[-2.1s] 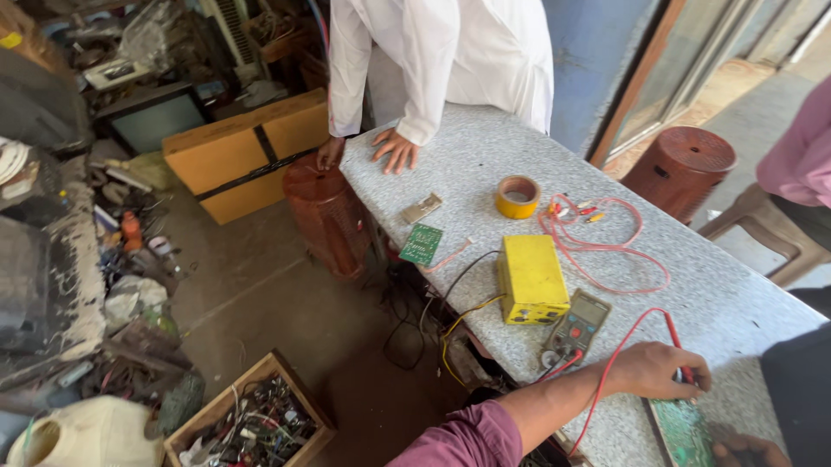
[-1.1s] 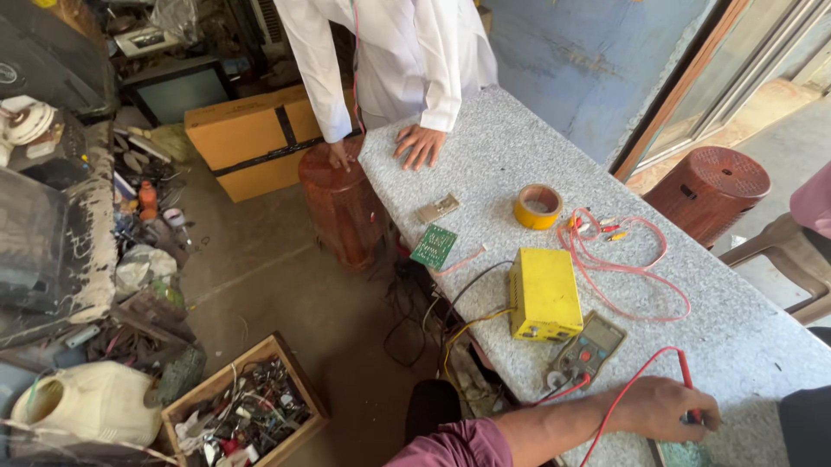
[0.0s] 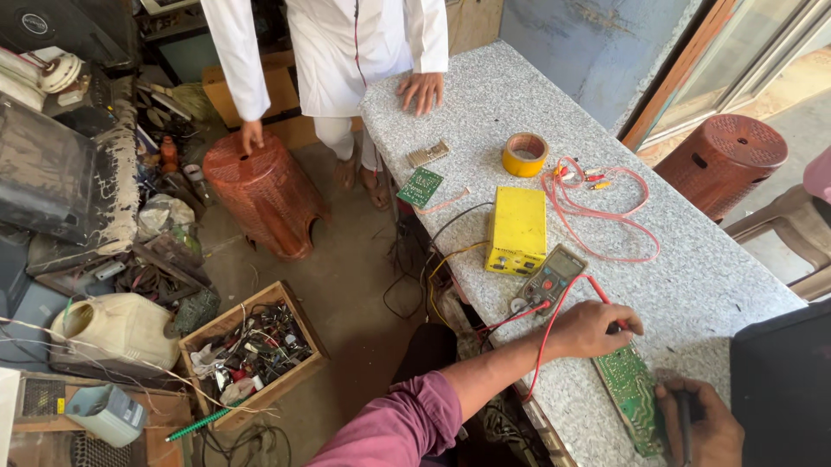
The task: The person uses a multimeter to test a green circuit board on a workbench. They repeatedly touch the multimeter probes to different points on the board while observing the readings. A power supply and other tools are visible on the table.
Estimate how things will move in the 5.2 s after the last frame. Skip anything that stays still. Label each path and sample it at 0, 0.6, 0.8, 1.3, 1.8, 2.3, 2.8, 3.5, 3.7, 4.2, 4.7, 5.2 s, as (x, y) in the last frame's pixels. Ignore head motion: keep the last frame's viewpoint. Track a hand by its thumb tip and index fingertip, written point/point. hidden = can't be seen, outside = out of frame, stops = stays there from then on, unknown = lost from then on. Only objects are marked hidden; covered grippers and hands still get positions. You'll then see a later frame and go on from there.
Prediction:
red multimeter probe: (606, 302) (605, 292) (606, 290) (609, 293) (608, 295) (611, 296) (592, 309) (596, 317) (598, 317) (595, 314) stops
black multimeter probe: (684, 422) (686, 397) (688, 389) (692, 397) (688, 404) (696, 406) (710, 437) (703, 437) stops
left hand: (632, 339)/(638, 329) (636, 324)/(640, 314) (638, 325)/(639, 317) (641, 332)/(649, 323) (639, 334)/(647, 325) (644, 336)/(651, 327) (620, 344)/(627, 339) (622, 351)/(632, 351) stops
right hand: (662, 390)/(670, 388) (660, 375)/(666, 369) (663, 361)/(669, 359) (663, 374)/(667, 369) (660, 379)/(668, 375) (669, 384)/(673, 376) (691, 396)/(662, 379) (656, 407)/(642, 402) stops

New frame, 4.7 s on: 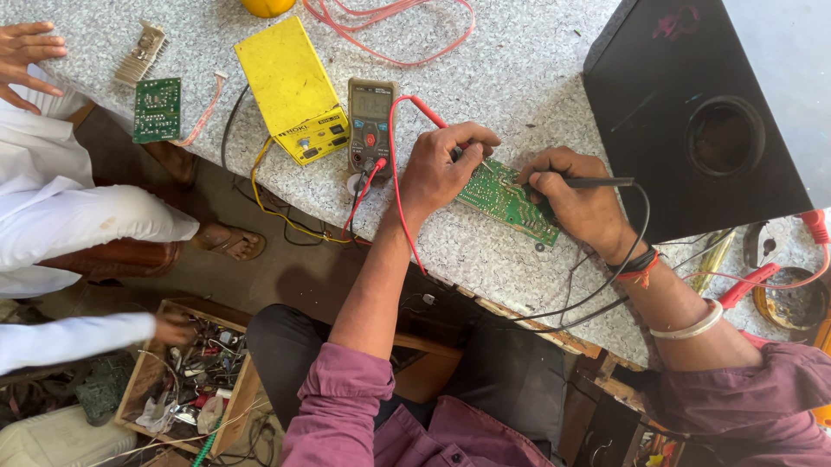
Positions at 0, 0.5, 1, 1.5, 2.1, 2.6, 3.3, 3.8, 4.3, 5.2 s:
black multimeter probe: (588, 182) (587, 182) (588, 182) (599, 181) (599, 183) (597, 178) (596, 181) (597, 177) (599, 189) (582, 199)
right hand: (538, 178)/(526, 180) (538, 178)/(526, 181) (539, 178)/(527, 181) (547, 183)/(532, 189) (547, 183)/(533, 189) (548, 177)/(532, 184) (546, 179)/(530, 187) (552, 189)/(537, 202) (550, 193)/(534, 201) (535, 196)/(523, 196)

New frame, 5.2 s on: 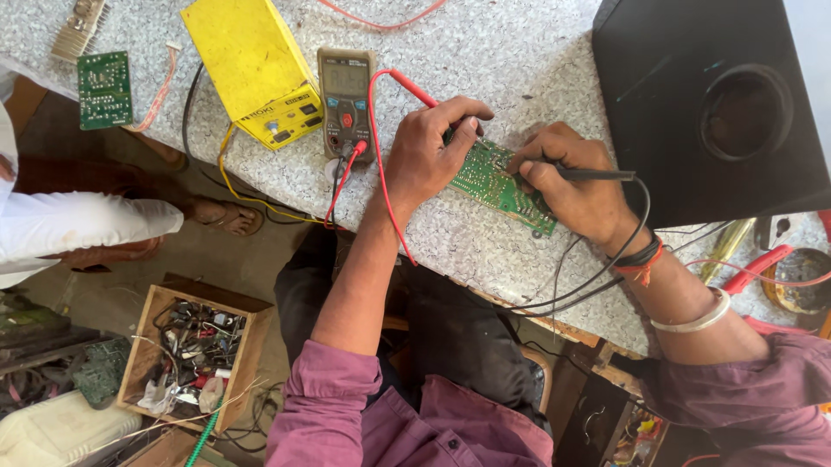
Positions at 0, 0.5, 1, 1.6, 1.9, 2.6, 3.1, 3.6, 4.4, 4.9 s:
black multimeter probe: (582, 174) (584, 178) (580, 174) (584, 172) (566, 161) (599, 165) (587, 168) (598, 165) (586, 164) (584, 165)
right hand: (530, 171)/(518, 171) (532, 173)/(519, 173) (529, 171)/(519, 173) (533, 157)/(520, 156) (528, 155)/(527, 135) (546, 159)/(535, 157) (533, 165)/(525, 159) (544, 160)/(533, 160) (539, 159)/(527, 158) (536, 160)/(524, 158)

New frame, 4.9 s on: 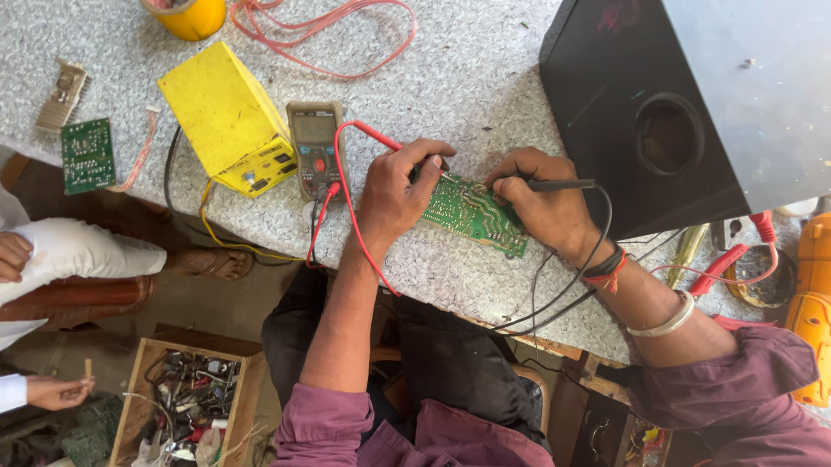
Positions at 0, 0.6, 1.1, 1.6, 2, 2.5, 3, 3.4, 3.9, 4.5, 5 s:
red multimeter probe: (395, 145) (389, 148) (389, 148) (384, 149) (374, 152) (350, 151) (357, 151) (359, 161) (379, 156) (392, 149) (397, 148)
black multimeter probe: (548, 185) (526, 191) (523, 189) (516, 185) (506, 187) (495, 185) (500, 186) (494, 186) (506, 189) (525, 187) (539, 185)
left hand: (439, 157)/(450, 150) (429, 159)/(442, 152) (428, 159)/(440, 151) (423, 158)/(434, 149) (410, 161)/(419, 151) (386, 156)/(389, 149) (398, 160)/(403, 153) (388, 154)/(387, 144) (428, 179)/(426, 155) (446, 175)/(443, 151) (449, 174)/(448, 151)
right hand: (503, 185)/(492, 184) (491, 192)/(484, 188) (487, 191)/(482, 187) (485, 191)/(477, 187) (477, 196)/(472, 189) (467, 196)/(463, 194) (472, 197)/(467, 195) (466, 195)/(459, 193) (477, 194)/(470, 189) (488, 188)/(482, 180) (495, 185)/(487, 181)

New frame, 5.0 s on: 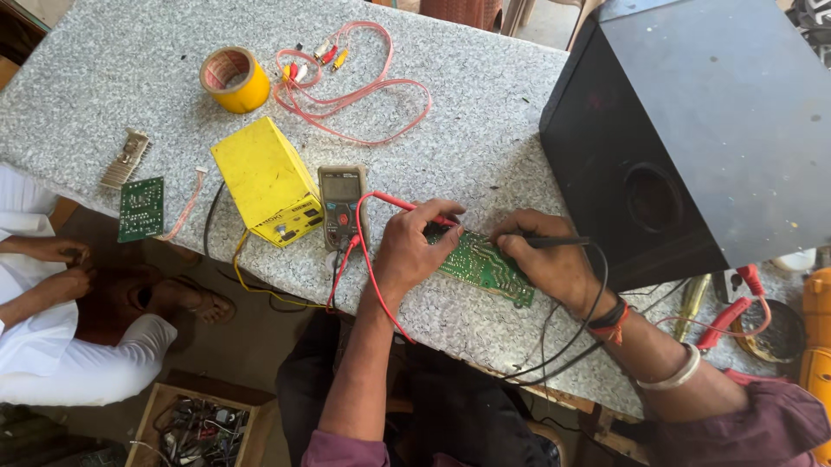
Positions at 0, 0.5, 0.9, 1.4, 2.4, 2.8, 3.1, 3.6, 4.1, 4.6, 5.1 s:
red multimeter probe: (413, 208) (416, 209) (418, 206) (417, 206) (410, 196) (392, 196) (392, 194) (400, 197) (415, 190) (424, 178) (422, 180)
black multimeter probe: (545, 241) (550, 244) (578, 195) (591, 158) (566, 212) (529, 239) (505, 255) (495, 260) (512, 244) (522, 227) (521, 232)
long green circuit board: (478, 265) (478, 265) (478, 265) (478, 265) (478, 265) (478, 265) (468, 253) (464, 247) (466, 240) (474, 237) (473, 240)
black speaker box: (688, 136) (688, 136) (724, 144) (748, 141) (678, 181) stops
left hand: (460, 231)/(459, 210) (454, 232)/(457, 220) (456, 227)/(458, 217) (457, 225)/(460, 216) (447, 210)/(449, 201) (434, 204)/(438, 197) (434, 203)/(438, 197) (438, 211)/(440, 208) (447, 204)/(446, 200) (462, 196)/(460, 191) (462, 198)/(458, 192)
right hand: (504, 241)/(496, 237) (507, 241)/(498, 238) (554, 162)/(563, 129) (577, 121)/(584, 97) (534, 203)/(521, 197) (493, 233)/(487, 222) (472, 270)/(475, 228) (480, 280)/(470, 220) (487, 266)/(480, 214) (503, 257)/(504, 206) (500, 260)/(496, 204)

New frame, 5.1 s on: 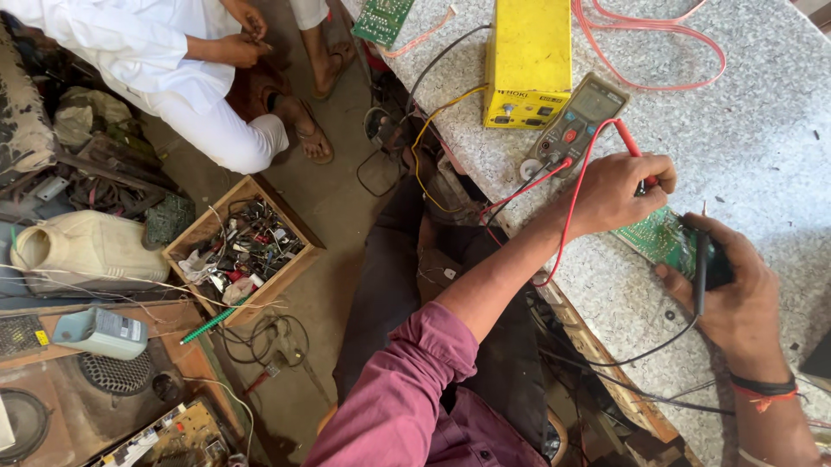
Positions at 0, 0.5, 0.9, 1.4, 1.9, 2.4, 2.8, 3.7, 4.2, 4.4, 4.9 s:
red multimeter probe: (636, 154) (632, 156) (628, 161) (614, 157) (607, 159) stops
black multimeter probe: (701, 263) (699, 267) (695, 271) (688, 272) (697, 275) (716, 289) (695, 281) stops
long green circuit board: (666, 240) (667, 239) (674, 236) (693, 239) stops
left hand: (665, 195)/(664, 188) (663, 196)/(664, 189) (657, 198)/(658, 192) (645, 194)/(649, 193) (641, 197)/(644, 194) stops
right hand: (656, 274)/(693, 223) (655, 274)/(692, 223) (651, 276)/(691, 224) (644, 280)/(687, 225) (653, 277)/(695, 226) (680, 268)/(697, 258) (658, 274)/(679, 261) stops

